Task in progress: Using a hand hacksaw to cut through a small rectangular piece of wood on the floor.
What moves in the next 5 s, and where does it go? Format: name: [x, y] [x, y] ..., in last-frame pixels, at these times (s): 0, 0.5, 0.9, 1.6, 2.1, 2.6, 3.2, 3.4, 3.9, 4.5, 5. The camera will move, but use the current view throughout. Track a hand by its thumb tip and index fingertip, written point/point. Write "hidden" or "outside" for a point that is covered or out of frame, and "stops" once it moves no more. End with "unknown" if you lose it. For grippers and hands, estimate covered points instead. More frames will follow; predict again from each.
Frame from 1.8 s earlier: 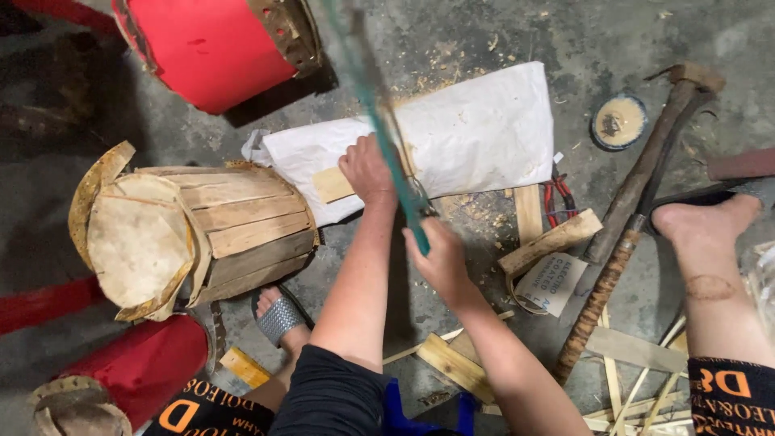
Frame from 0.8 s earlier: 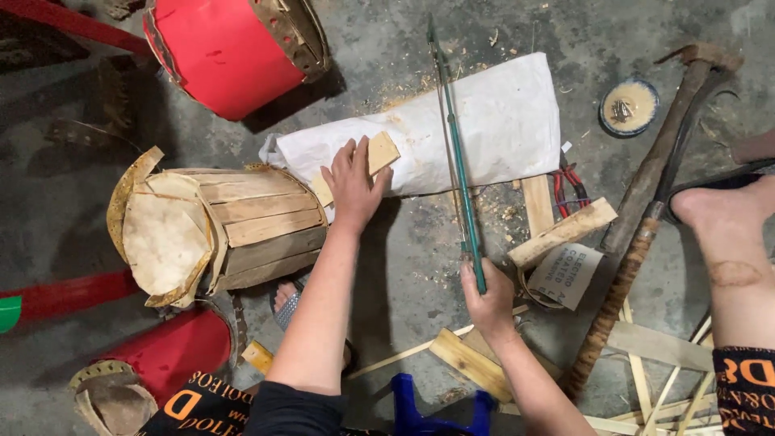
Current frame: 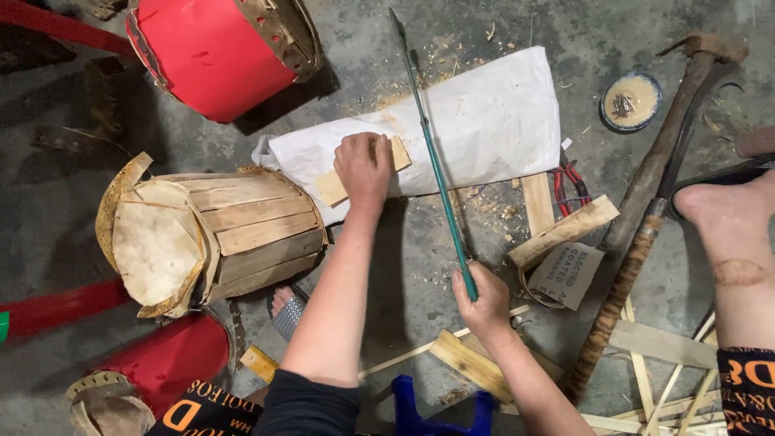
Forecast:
green hacksaw: [434, 155] [395, 158] [392, 166] [387, 174] [399, 191] [398, 197] [388, 177] [354, 115] [375, 142] [388, 154] [408, 189]
right hand: [452, 272]/[457, 284] [434, 269]/[442, 279] [430, 277]/[442, 281] [430, 283]/[441, 287] [442, 304]/[450, 305] [444, 309]/[454, 305] [439, 287]/[440, 284] [405, 233]/[416, 236] [421, 258]/[429, 267] [428, 267]/[435, 274] [440, 305]/[451, 316]

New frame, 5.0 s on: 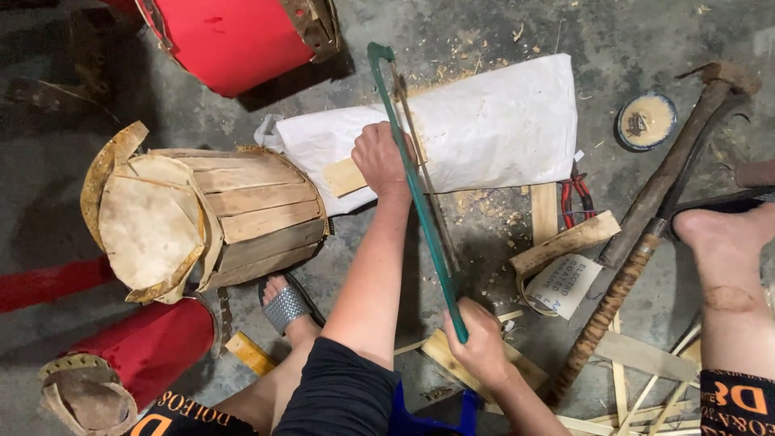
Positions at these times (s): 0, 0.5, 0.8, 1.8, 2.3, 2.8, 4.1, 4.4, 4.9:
green hacksaw: [418, 191] [414, 174] [386, 121] [418, 181] [420, 194] [408, 148] [411, 183] [413, 188] [407, 177]
left hand: [395, 132]/[393, 138] [399, 130]/[392, 128] [393, 132]/[391, 137] [401, 134]/[396, 134] [397, 134]/[394, 138] [392, 133]/[399, 138] [269, 416]/[279, 382] [270, 417]/[287, 372] [366, 178]/[364, 178]
right hand: [444, 313]/[454, 325] [443, 300]/[451, 310] [419, 252]/[428, 260] [447, 303]/[451, 314] [444, 313]/[453, 326] [437, 269]/[444, 286] [443, 295]/[451, 295] [446, 299]/[454, 301] [437, 292]/[447, 300]

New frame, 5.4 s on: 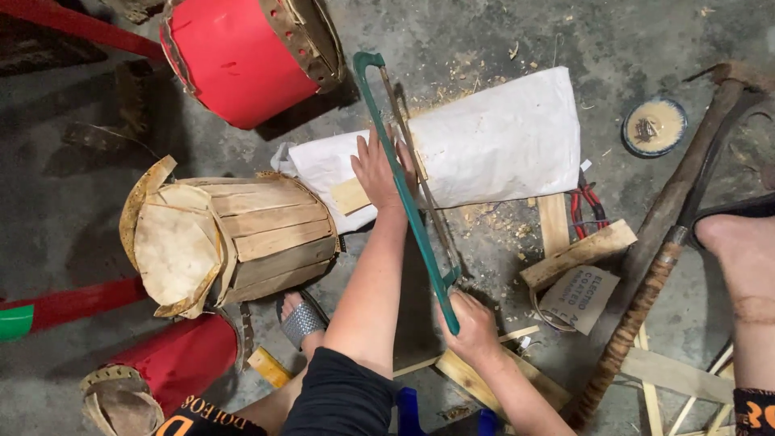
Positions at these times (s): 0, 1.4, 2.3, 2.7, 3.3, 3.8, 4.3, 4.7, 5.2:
green hacksaw: [408, 193] [405, 176] [393, 145] [424, 215] [423, 202] [425, 206] [420, 198] [389, 136] [386, 127]
right hand: [440, 307]/[444, 307] [432, 287]/[441, 299] [424, 256]/[433, 271] [449, 328]/[460, 341] [454, 316]/[456, 328] [456, 320]/[465, 332] [452, 310]/[460, 318] [424, 249]/[433, 259] [424, 243]/[431, 253]

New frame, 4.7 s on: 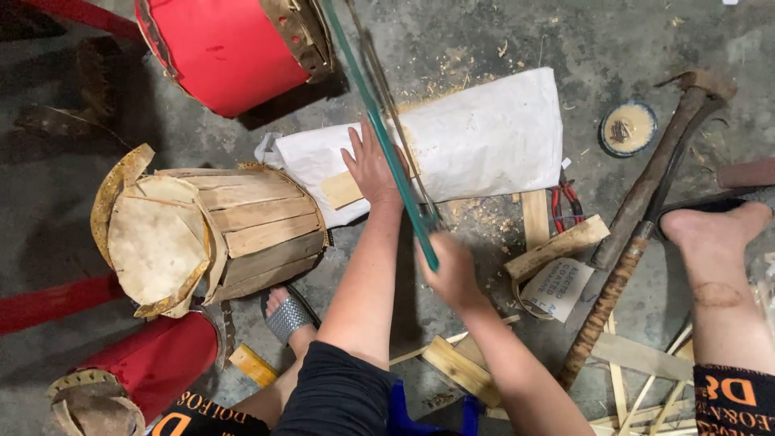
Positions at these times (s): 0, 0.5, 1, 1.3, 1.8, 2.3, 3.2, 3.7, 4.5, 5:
green hacksaw: [379, 126] [376, 116] [381, 125] [414, 191] [410, 186] [468, 187] [407, 192] [409, 194] [404, 204] [385, 153]
left hand: [389, 143]/[371, 118] [390, 143]/[369, 116] [397, 142]/[372, 115] [393, 144]/[372, 118] [389, 145]/[376, 128] [373, 157]/[360, 134] [371, 157]/[359, 135] [372, 150]/[358, 131] [371, 147]/[360, 127] [371, 151]/[364, 133]
right hand: [414, 244]/[423, 253] [414, 237]/[421, 247] [415, 247]/[426, 253] [447, 307]/[459, 316] [442, 294]/[451, 313] [488, 292]/[484, 307] [447, 301]/[455, 312] [447, 307]/[455, 316] [444, 317]/[451, 323] [420, 263]/[430, 274]

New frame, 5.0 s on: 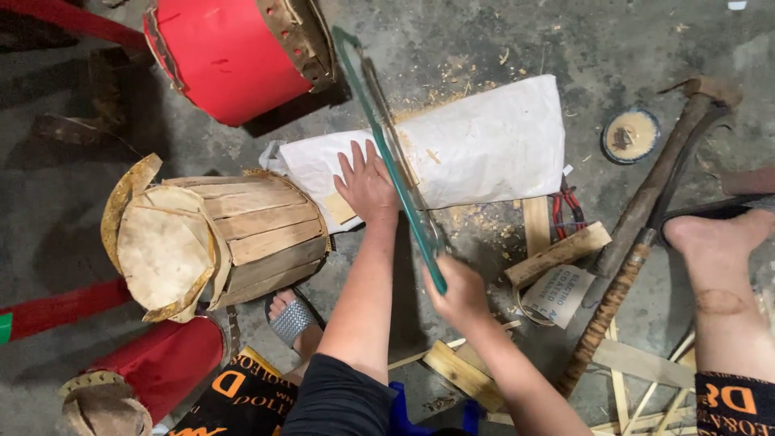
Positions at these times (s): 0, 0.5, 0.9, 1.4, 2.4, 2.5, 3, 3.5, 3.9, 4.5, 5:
green hacksaw: [391, 162] [384, 141] [396, 167] [402, 189] [409, 216] [400, 193] [413, 219] [414, 211] [384, 148] [398, 174] [396, 132]
right hand: [424, 270]/[434, 281] [414, 249]/[425, 260] [431, 275]/[442, 285] [437, 299]/[445, 303] [444, 324]/[453, 336] [434, 300]/[443, 307] [452, 328]/[455, 339] [448, 321]/[457, 333] [420, 261]/[427, 268] [432, 287]/[434, 295] [421, 246]/[424, 255]

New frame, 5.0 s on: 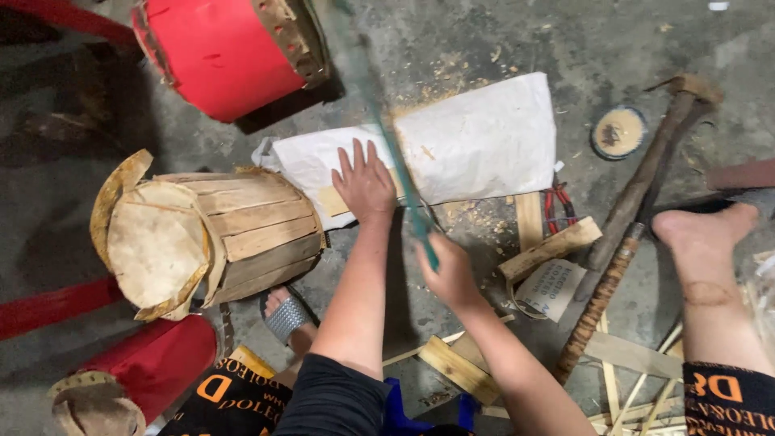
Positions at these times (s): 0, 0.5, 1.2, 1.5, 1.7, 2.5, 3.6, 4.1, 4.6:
green hacksaw: [389, 133] [468, 185] [481, 206] [484, 209] [483, 209] [474, 209] [429, 194] [393, 186] [385, 189]
small rectangular wood piece: [363, 187] [368, 191] [364, 197] [358, 197] [371, 190] [357, 190] [355, 184] [346, 185] [343, 183]
left hand: [379, 160]/[372, 142] [382, 163]/[371, 143] [404, 215]/[388, 176] [389, 205]/[376, 167] [390, 193]/[378, 159] [384, 189]/[392, 177] [370, 146]/[363, 126] [360, 145]/[350, 116] [360, 148]/[346, 117]
right hand: [418, 245]/[422, 255] [474, 315]/[476, 321] [482, 329]/[481, 340] [482, 330]/[483, 348] [481, 329]/[482, 347] [475, 326]/[474, 343] [446, 313]/[450, 324] [421, 298]/[431, 310] [420, 305]/[429, 315]

